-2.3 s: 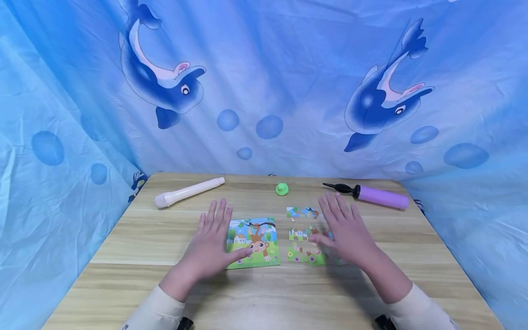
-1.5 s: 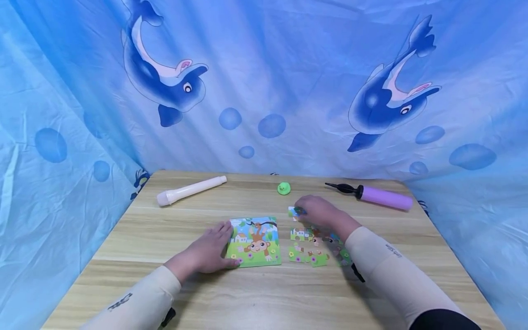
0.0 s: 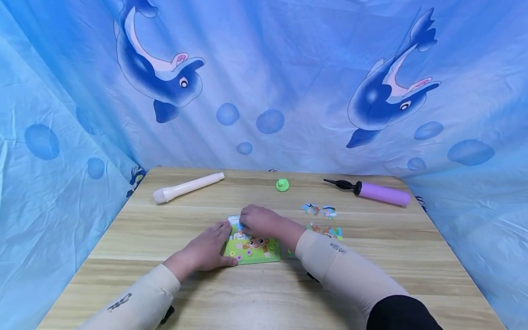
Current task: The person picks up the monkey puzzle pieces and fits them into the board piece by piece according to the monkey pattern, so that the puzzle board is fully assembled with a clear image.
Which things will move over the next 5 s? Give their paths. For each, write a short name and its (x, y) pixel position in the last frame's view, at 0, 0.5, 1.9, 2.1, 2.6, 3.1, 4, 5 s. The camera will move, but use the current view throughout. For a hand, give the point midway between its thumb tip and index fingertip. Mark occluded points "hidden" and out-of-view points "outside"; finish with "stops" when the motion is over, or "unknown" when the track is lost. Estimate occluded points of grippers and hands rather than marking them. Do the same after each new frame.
puzzle piece with monkey tail: (311, 209) (311, 209) (309, 207) (308, 206) (280, 208) (252, 220) stops
right hand: (237, 229) (234, 229) (303, 211) (303, 211) (275, 212) (247, 226) (242, 227) (323, 208)

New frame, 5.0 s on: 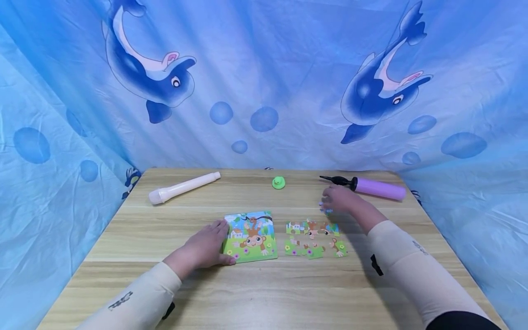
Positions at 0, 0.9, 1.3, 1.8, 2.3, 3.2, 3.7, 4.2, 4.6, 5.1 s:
puzzle piece with tree branch: (327, 208) (312, 203) (285, 205) (263, 216) (260, 218) (260, 219) (265, 218) stops
puzzle piece with white house: (295, 227) (295, 227) (295, 227) (295, 227) (295, 227) (295, 227) (295, 227) (292, 228) (288, 226) (251, 232)
right hand: (319, 204) (303, 208) (277, 210) (256, 221) (253, 227) (252, 226) (262, 216) (292, 230) (287, 230) (252, 237)

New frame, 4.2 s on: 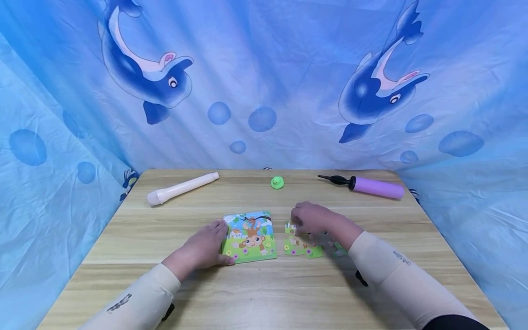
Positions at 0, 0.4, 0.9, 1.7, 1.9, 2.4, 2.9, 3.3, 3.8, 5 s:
puzzle piece with white house: (291, 228) (287, 226) (250, 232) (235, 235) stops
puzzle piece with monkey body: (310, 228) (310, 228) (310, 228) (310, 228) (310, 228) (310, 228) (310, 228) (308, 227) (301, 225) (249, 235)
right hand: (291, 230) (286, 230) (251, 237) (232, 242) (232, 241) (249, 227) (294, 221) (301, 232) (293, 228) (241, 240)

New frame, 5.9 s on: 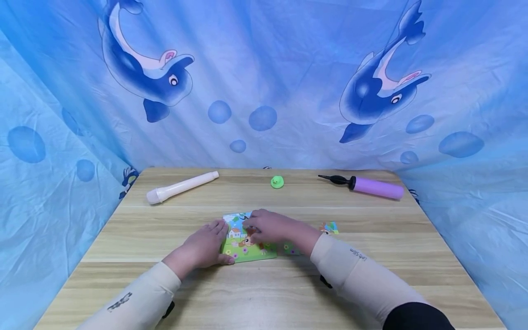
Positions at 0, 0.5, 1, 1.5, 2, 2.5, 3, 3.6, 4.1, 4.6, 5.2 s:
puzzle piece with monkey eye: (329, 227) (328, 228) (327, 228) (322, 223) (301, 223) (265, 227) (259, 232) (262, 232) stops
green puzzle piece with flowers: (290, 249) (290, 249) (290, 249) (290, 249) (290, 249) (290, 249) (290, 249) (290, 249) (290, 249) (289, 244) (255, 246)
right hand: (242, 235) (281, 217) (317, 225) (315, 230) (295, 227) (259, 232) (251, 237) (254, 242) (272, 238) (287, 249) (256, 250)

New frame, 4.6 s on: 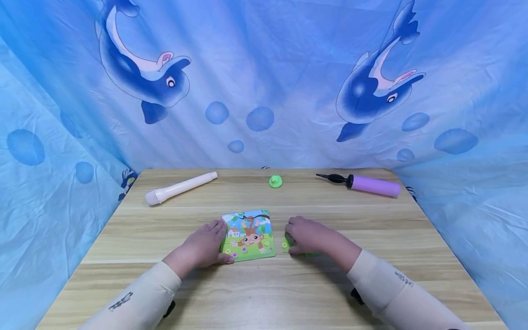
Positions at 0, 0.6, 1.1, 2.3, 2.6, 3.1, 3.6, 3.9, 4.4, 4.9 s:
green puzzle piece with flowers: (288, 243) (254, 246) (233, 248) stops
green puzzle piece with monkey chin: (311, 250) (311, 250) (311, 250) (311, 250) (311, 250) (303, 246) (278, 244) (252, 247) (247, 250) (247, 251)
right hand: (286, 248) (255, 249) (237, 252) (269, 237) (293, 242) (297, 248) (273, 246) (252, 248) (237, 251) (245, 257)

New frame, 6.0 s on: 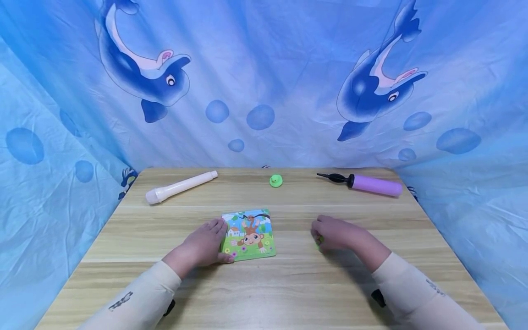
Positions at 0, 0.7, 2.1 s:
green puzzle piece with monkey hand: (319, 239) (265, 242) hidden
right hand: (318, 246) (258, 248) (233, 264)

